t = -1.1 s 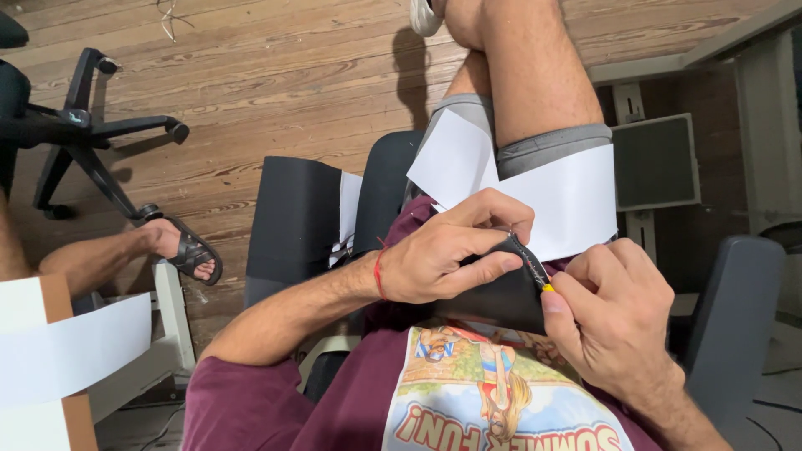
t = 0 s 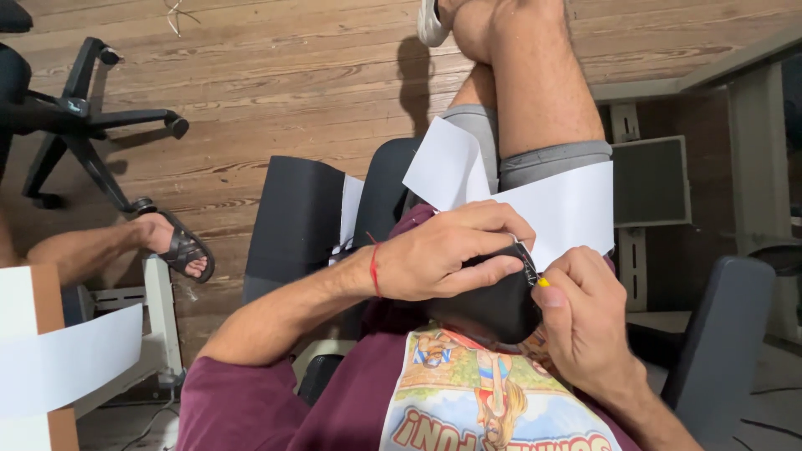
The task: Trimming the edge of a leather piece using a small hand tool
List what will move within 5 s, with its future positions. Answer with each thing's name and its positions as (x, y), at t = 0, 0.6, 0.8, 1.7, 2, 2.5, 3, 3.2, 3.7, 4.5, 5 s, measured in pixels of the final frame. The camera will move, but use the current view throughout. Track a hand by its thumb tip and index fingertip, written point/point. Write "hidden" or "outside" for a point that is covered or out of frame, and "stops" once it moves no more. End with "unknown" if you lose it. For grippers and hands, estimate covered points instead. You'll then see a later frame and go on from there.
black and white leather strip: (495, 298) (505, 300) (506, 303) (518, 300) (513, 309) (508, 314) (506, 313) (493, 307) (509, 304) (519, 297) (508, 304)
yellow-handled seam ripper: (541, 281) (610, 269) (642, 253) (573, 305) (552, 302) (546, 295) (548, 283) (551, 282) (625, 255) (622, 273) (547, 285)
left hand: (516, 266)/(520, 257) (518, 258)/(522, 263) (526, 269)/(526, 259) (518, 263)/(509, 268) (520, 269)/(515, 273) (520, 270)/(517, 272) (526, 269)/(522, 265) (522, 267)/(499, 261) (522, 257)/(520, 267) (523, 251)/(524, 249) (520, 250)/(524, 249)
right hand: (555, 289)/(548, 308) (587, 276)/(577, 286) (541, 264)/(607, 271) (576, 309)/(580, 313) (555, 298)/(572, 319) (553, 300)/(556, 314) (559, 291)/(564, 313) (565, 284)/(564, 320) (543, 270)/(606, 284) (616, 286)/(590, 290) (548, 286)/(568, 304)

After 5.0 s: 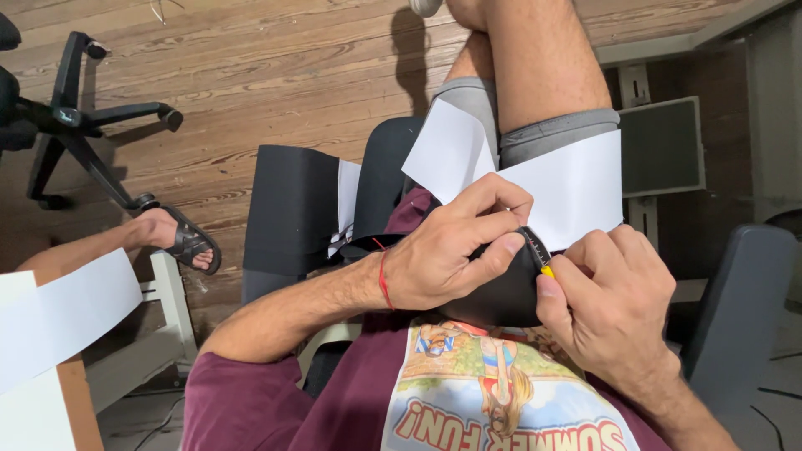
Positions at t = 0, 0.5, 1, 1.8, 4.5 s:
black and white leather strip: (504, 294) (497, 297) (508, 310) (514, 290) outside
yellow-handled seam ripper: (546, 271) (543, 262) (565, 243) (625, 185) outside
left hand: (515, 238)/(520, 236) (516, 238)/(521, 236) (534, 263)/(528, 262) (527, 240)/(520, 243) outside
right hand: (547, 272)/(570, 289) (546, 273)/(558, 282) (572, 253)/(571, 273) (547, 236)/(601, 226) outside

